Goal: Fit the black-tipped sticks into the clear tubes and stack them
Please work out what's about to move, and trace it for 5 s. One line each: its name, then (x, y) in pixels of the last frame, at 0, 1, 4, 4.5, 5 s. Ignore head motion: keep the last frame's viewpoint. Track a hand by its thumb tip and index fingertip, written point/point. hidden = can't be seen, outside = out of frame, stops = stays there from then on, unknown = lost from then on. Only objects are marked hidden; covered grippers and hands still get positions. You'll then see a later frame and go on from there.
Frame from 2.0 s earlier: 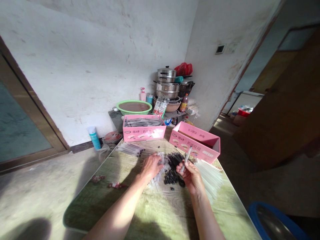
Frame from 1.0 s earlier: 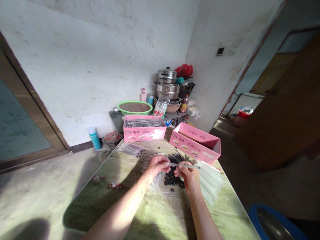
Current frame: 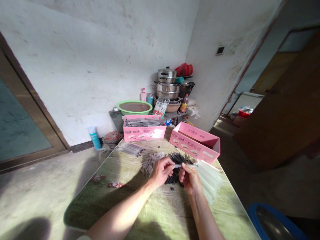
clear pen tube: (182, 166) (117, 149) hidden hidden hidden
left hand: (177, 166)/(174, 168) (116, 148)/(117, 150) (193, 162)/(196, 163) (162, 161)/(166, 161) unknown
right hand: (181, 163)/(184, 174) (183, 161)/(180, 164) unknown

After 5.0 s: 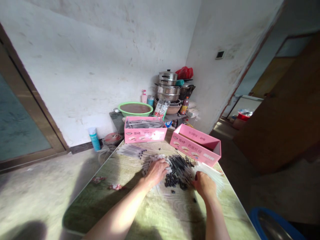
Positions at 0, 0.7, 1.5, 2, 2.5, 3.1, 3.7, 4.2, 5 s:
clear pen tube: hidden (196, 181) (185, 168) (185, 169) (187, 170) (190, 173) (186, 167) (185, 166) (185, 161)
right hand: (196, 182)/(196, 181) (194, 168)/(195, 172) (191, 164)/(192, 164) (192, 164)/(192, 165) (194, 163)/(195, 166) (196, 164)/(198, 167) (193, 164)/(194, 165) (193, 164)/(195, 167) (190, 164)/(193, 165)

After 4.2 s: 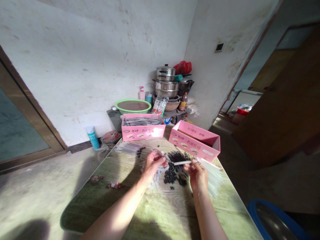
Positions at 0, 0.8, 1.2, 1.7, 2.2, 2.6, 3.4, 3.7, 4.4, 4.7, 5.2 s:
clear pen tube: (184, 163) (184, 157) (184, 158) (184, 158) (183, 158) (178, 161) stops
left hand: (167, 158)/(162, 156) (168, 159)/(160, 142) (167, 163)/(170, 158) (175, 182)/(174, 186) (171, 167)/(172, 167) (167, 159)/(167, 158) (168, 159)/(167, 159) (168, 159)/(165, 159) (167, 158)/(165, 158) (168, 160)/(164, 162) (169, 163)/(165, 160)
right hand: (192, 160)/(194, 163) (189, 160)/(192, 161) (190, 160)/(193, 161) (191, 160)/(193, 161) (190, 160)/(192, 162) (188, 161)/(189, 163) stops

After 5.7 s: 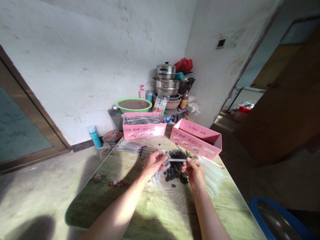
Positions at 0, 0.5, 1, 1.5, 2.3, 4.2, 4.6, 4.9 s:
clear pen tube: (179, 160) (179, 160) (187, 163) (185, 174) (173, 167) (121, 147) hidden hidden
left hand: (169, 157)/(166, 160) (171, 161)/(167, 160) (164, 166)/(166, 167) (165, 164)/(166, 165) (168, 158)/(168, 159) (116, 144)/(119, 146) (121, 145)/(122, 143) (139, 146)/(142, 144)
right hand: (187, 158)/(189, 162) (187, 158)/(189, 163) (194, 156)/(193, 161) (184, 157)/(180, 160) (171, 166)/(171, 173) (203, 157)/(198, 159) (199, 162)/(198, 161) (198, 165)/(199, 167)

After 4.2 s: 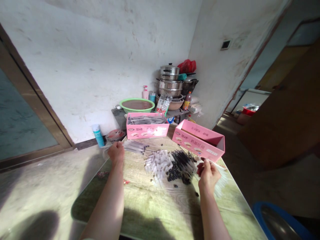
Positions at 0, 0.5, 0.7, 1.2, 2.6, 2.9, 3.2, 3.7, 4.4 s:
clear pen tube: hidden hidden hidden (196, 174) (190, 170) (188, 163) (190, 161) (190, 158) (186, 159)
black-tipped refill stick: hidden hidden hidden hidden (180, 165) (169, 155) (171, 154) (172, 154) hidden
left hand: (119, 143)/(123, 145) (125, 144)/(125, 142) (142, 145)/(144, 144) (164, 159)/(167, 160) (179, 167)/(182, 169) (167, 151)/(165, 151) (163, 150)/(160, 149) (165, 151)/(161, 150) (174, 163)/(178, 152)
right hand: (206, 158)/(201, 161) (201, 163)/(200, 163) (200, 167)/(201, 168) (197, 165)/(199, 166) (197, 158)/(197, 164) (196, 159)/(196, 161) (199, 160)/(201, 162) (199, 161)/(202, 164) (194, 159)/(197, 161)

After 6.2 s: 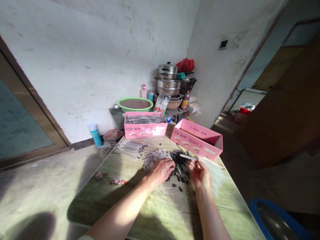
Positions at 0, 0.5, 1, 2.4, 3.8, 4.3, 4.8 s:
clear pen tube: (189, 157) (186, 159) (182, 159) stops
left hand: (173, 168)/(175, 170) (170, 155)/(168, 157) (170, 156)/(170, 156) (171, 158)/(168, 159) (171, 155)/(168, 161) stops
right hand: (196, 158)/(197, 160) (195, 158)/(195, 160) (191, 158)/(192, 161) stops

